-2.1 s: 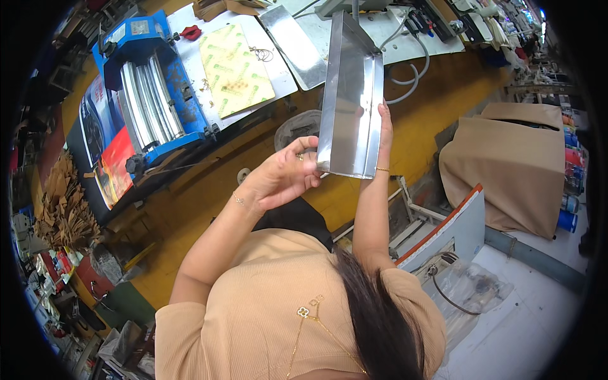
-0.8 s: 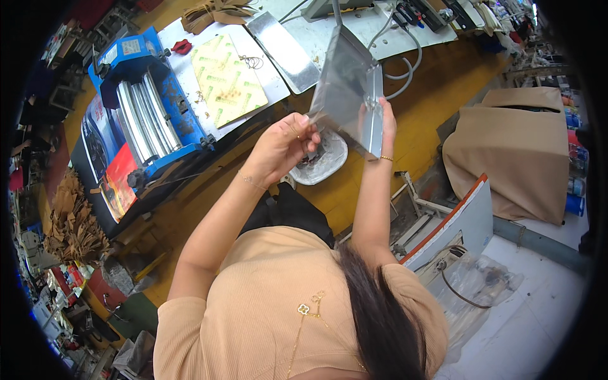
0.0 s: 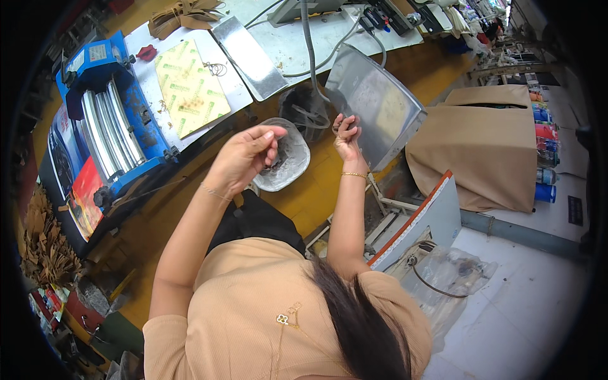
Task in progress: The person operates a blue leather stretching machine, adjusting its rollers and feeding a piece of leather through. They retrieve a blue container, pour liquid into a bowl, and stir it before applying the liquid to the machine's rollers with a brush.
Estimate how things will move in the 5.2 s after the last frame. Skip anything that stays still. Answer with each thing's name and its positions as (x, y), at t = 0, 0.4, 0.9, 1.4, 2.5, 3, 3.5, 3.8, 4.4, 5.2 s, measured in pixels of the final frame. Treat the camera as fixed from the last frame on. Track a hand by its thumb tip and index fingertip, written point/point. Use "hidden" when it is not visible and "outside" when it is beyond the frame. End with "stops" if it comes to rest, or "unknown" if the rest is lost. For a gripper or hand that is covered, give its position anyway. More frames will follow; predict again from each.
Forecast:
shallow metal tray: (374, 104) (381, 112) (302, 116) (192, 84) (148, 125) (142, 129) (134, 127) (132, 134) (134, 133) (142, 126)
left hand: (271, 133)/(283, 133) (283, 143)/(277, 128) (256, 149)/(259, 139) (137, 207)/(112, 189) (91, 210)/(65, 185) (86, 138)/(78, 119) (150, 158)/(159, 145) (167, 138)/(175, 133) (150, 141)/(164, 141) (155, 143)/(159, 138)
right hand: (357, 124)/(356, 116) (365, 133)/(363, 124) (340, 118)/(338, 109) (216, 67)/(217, 56) (157, 109)/(159, 99) (158, 114)/(159, 106) (141, 123)/(141, 117) (138, 129)/(137, 123) (141, 128)/(140, 121) (152, 120)/(150, 115)

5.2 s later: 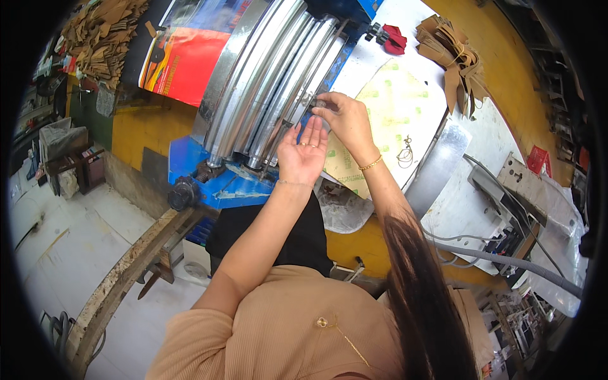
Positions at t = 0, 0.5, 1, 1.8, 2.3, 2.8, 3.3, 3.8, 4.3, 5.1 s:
left hand: (292, 126)/(300, 122) (284, 124)/(296, 121) (281, 123)/(293, 119) (286, 122)/(298, 122) (288, 121)/(302, 122) (320, 170)/(330, 172) (297, 218)/(304, 217) (291, 220)/(297, 221) (299, 228)/(304, 224) (300, 232)/(304, 214)
right hand: (317, 110)/(321, 98) (316, 109)/(315, 95) (312, 108)/(318, 96) (311, 106)/(317, 96) (313, 106)/(318, 92) (307, 107)/(319, 98) (305, 110)/(315, 93) (301, 109)/(308, 99) (295, 104)/(307, 90) (296, 102)/(306, 92)

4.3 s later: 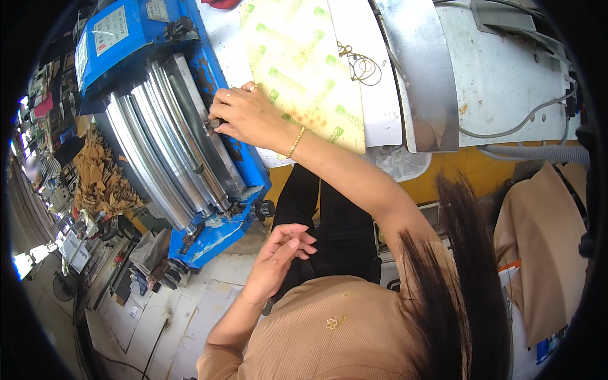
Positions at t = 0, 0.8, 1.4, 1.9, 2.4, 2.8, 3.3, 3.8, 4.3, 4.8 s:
shallow metal tray: (205, 125) (205, 125) (205, 124) (198, 114) (193, 112) stops
left hand: (293, 239)/(304, 228) (282, 249)/(283, 226) (272, 248)/(270, 221) (225, 173)/(226, 164) (226, 171)/(223, 166) (225, 170)/(225, 161) (231, 175)/(229, 162) stops

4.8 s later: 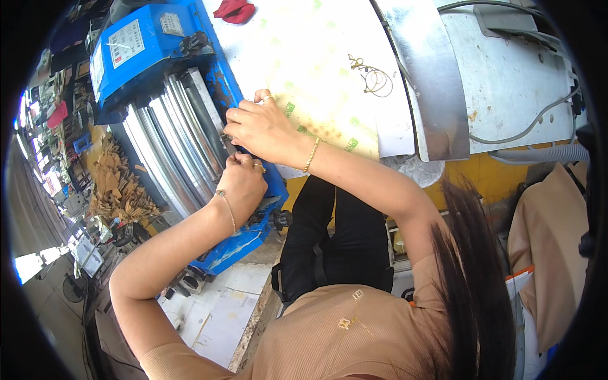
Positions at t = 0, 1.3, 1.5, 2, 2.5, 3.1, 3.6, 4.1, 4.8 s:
shallow metal tray: (212, 122) (211, 119) (210, 115) (212, 123) (213, 123) (211, 124) (216, 151) stops
left hand: (248, 184)/(247, 171) (229, 170)/(243, 163) (233, 167)/(240, 161) (234, 176)/(233, 175) (235, 179)/(233, 177) (234, 179)/(232, 177) (203, 231)/(204, 221) (296, 311)/(270, 299) (363, 272)/(379, 262)
right hand: (237, 143)/(232, 131) (239, 128)/(234, 125) (239, 125)/(235, 124) (239, 140)/(232, 128) (237, 140)/(232, 127) (237, 143)/(232, 129) (301, 115)/(299, 110) (308, 262)/(296, 251) (359, 260)/(358, 253)

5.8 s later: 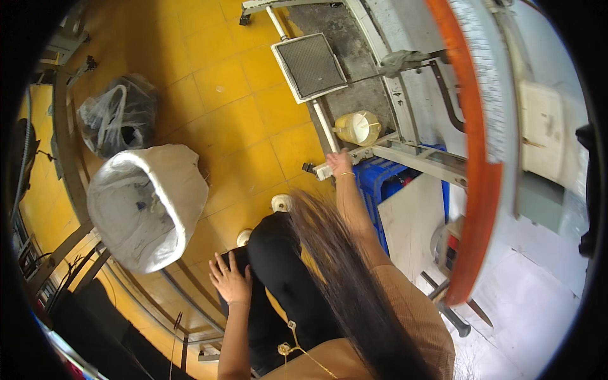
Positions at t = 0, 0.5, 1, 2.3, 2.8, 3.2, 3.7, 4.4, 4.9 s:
yellowish plastic glue cup: (358, 128) (357, 126) (350, 137) hidden hidden hidden hidden hidden hidden
left hand: (248, 268)/(232, 254) (237, 267)/(233, 250) (273, 300)/(254, 285) unknown
right hand: (343, 147)/(334, 150) (359, 139)/(355, 135) (357, 156)/(352, 146) unknown

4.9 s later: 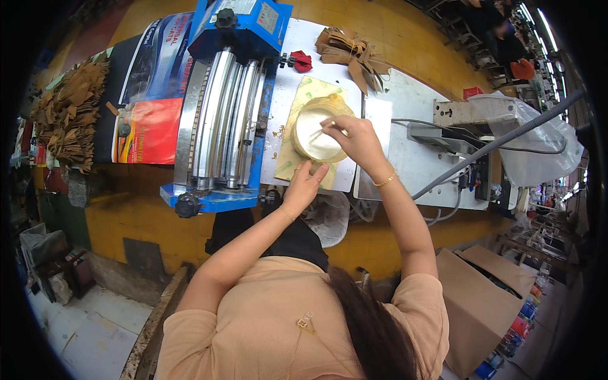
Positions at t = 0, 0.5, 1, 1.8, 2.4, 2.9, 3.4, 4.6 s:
thin stirring stick: (321, 130) (317, 117) (318, 117) (331, 118) (312, 123) (321, 130) (341, 118) (345, 124)
left hand: (324, 166)/(318, 162) (323, 162)/(317, 169) (323, 161)/(318, 167) (322, 162)/(317, 170) (324, 162)/(322, 168) (324, 161)/(323, 165) (321, 160)/(321, 164) (313, 171)/(314, 167)
right hand: (327, 126)/(328, 122) (325, 122)/(326, 117) (329, 126)/(331, 124) (339, 130)/(340, 129) (320, 130)/(324, 128) (332, 133)/(335, 132) (343, 125)/(348, 124) (338, 128)/(341, 129)

